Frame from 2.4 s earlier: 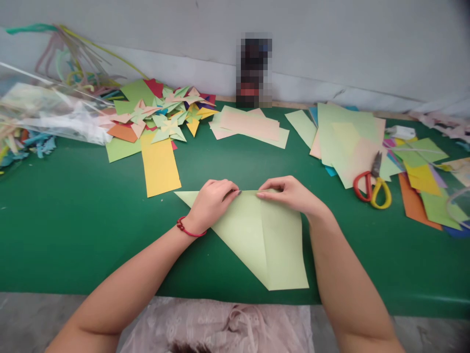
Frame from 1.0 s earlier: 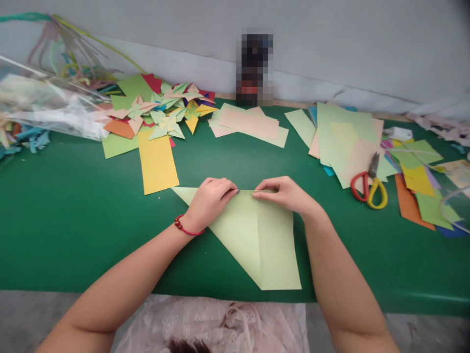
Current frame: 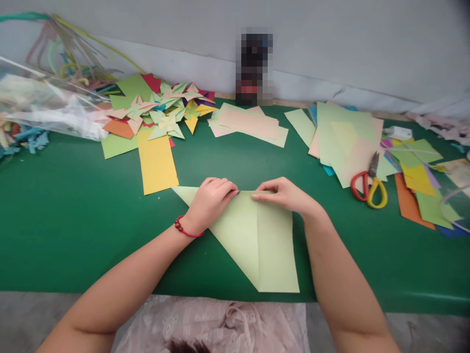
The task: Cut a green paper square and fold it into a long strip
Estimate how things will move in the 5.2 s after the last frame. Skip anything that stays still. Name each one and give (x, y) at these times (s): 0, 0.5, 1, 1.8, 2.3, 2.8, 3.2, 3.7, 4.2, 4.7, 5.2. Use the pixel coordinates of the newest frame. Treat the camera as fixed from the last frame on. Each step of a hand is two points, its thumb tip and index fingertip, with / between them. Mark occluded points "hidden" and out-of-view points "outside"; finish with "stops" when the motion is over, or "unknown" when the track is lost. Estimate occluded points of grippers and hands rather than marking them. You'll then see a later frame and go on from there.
light green folded paper sheet: (254, 232) (255, 233) (255, 234) (256, 233) (256, 234) (256, 233) (256, 234) (256, 235) (256, 233) (260, 233) (272, 222)
left hand: (237, 191)/(236, 195) (237, 191)/(236, 196) (237, 192)/(236, 196) (237, 192)/(236, 195) (236, 191)/(235, 196) (236, 191)/(235, 196) (236, 193)/(236, 196) (236, 193)/(235, 198) (237, 192)/(236, 198) (237, 193)/(235, 197) (210, 180)/(208, 184)
right hand: (256, 196)/(257, 202) (255, 198)/(259, 203) (255, 198)/(259, 203) (256, 198)/(259, 203) (255, 198)/(258, 204) (256, 198)/(259, 204) (256, 198)/(258, 204) (255, 197)/(257, 203) (254, 195)/(252, 200) (256, 194)/(255, 200) (272, 186)/(272, 191)

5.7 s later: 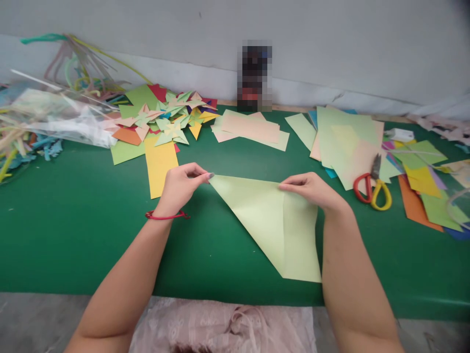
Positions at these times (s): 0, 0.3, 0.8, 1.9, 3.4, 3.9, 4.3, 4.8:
light green folded paper sheet: (278, 221) (275, 217) (266, 207) (255, 205) (252, 215) (254, 214) (256, 214) (259, 212)
left hand: (212, 174)/(208, 180) (207, 161)/(211, 173) (215, 166)/(210, 163) (222, 171)/(218, 178) (219, 172)/(213, 167) (205, 163)/(200, 164) (205, 163)/(201, 165) (209, 162)/(206, 164)
right hand: (280, 187)/(280, 191) (281, 185)/(280, 189) (279, 179)/(277, 182) (270, 178)/(268, 181) (264, 183)/(261, 188) (266, 183)/(264, 188) (267, 183)/(265, 187) (271, 181)/(269, 185)

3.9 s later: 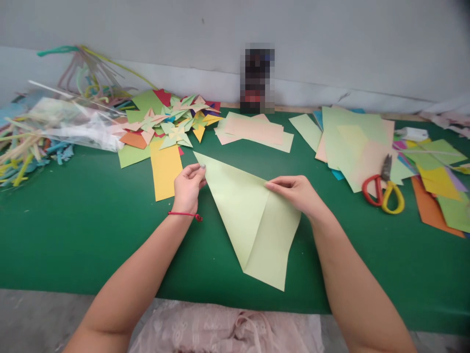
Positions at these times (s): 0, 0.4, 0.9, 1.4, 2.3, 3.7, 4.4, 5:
light green folded paper sheet: (256, 217) (257, 216) (261, 215) (255, 208) (255, 205) (264, 229) stops
left hand: (207, 166)/(202, 166) (207, 166)/(203, 168) (210, 164)/(208, 167) (233, 181)/(229, 175) (229, 177)/(231, 181) (219, 180)/(202, 166) (219, 181)/(200, 166) (231, 193)/(222, 173)
right hand: (268, 185)/(266, 190) (269, 185)/(267, 189) (273, 184)/(271, 187) (272, 179)/(270, 182) (273, 179)/(271, 180) (266, 191)/(265, 197) (265, 191)/(265, 197) unknown

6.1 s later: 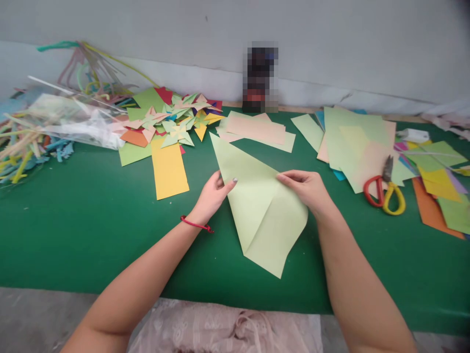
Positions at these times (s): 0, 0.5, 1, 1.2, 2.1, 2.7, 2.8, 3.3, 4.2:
left hand: (237, 178)/(236, 167) (242, 187)/(237, 175) (236, 181)/(237, 181) (236, 180)/(237, 183) (238, 183)/(231, 175) (240, 182)/(235, 175) (242, 186)/(235, 173) (236, 180)/(237, 180) (233, 176)/(234, 181)

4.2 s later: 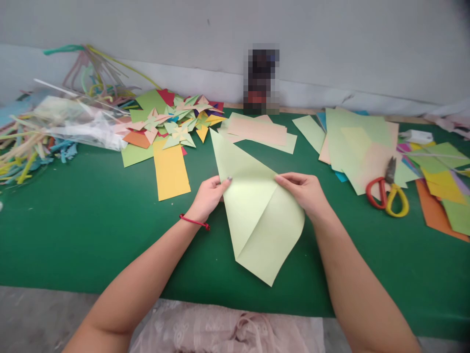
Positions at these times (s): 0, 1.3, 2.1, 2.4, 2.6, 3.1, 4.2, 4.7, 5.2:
light green folded paper sheet: (258, 208) (256, 194) (257, 192) (257, 196) (256, 198) (255, 198) (258, 192) (263, 185) (263, 184)
left hand: (234, 177)/(235, 182) (235, 181)/(234, 185) (235, 179)/(231, 187) (235, 177)/(228, 190) (234, 178)/(226, 190) (245, 191)/(243, 188) (233, 186)/(230, 194) (243, 190)/(238, 193) (240, 187)/(233, 194)
right hand: (277, 179)/(274, 180) (283, 172)/(282, 172) (283, 172)/(281, 172) (283, 172)/(281, 172) (283, 172)/(281, 172) (279, 174)/(276, 175) (286, 172)/(283, 172) (291, 168)/(289, 168) (292, 168)/(291, 168)

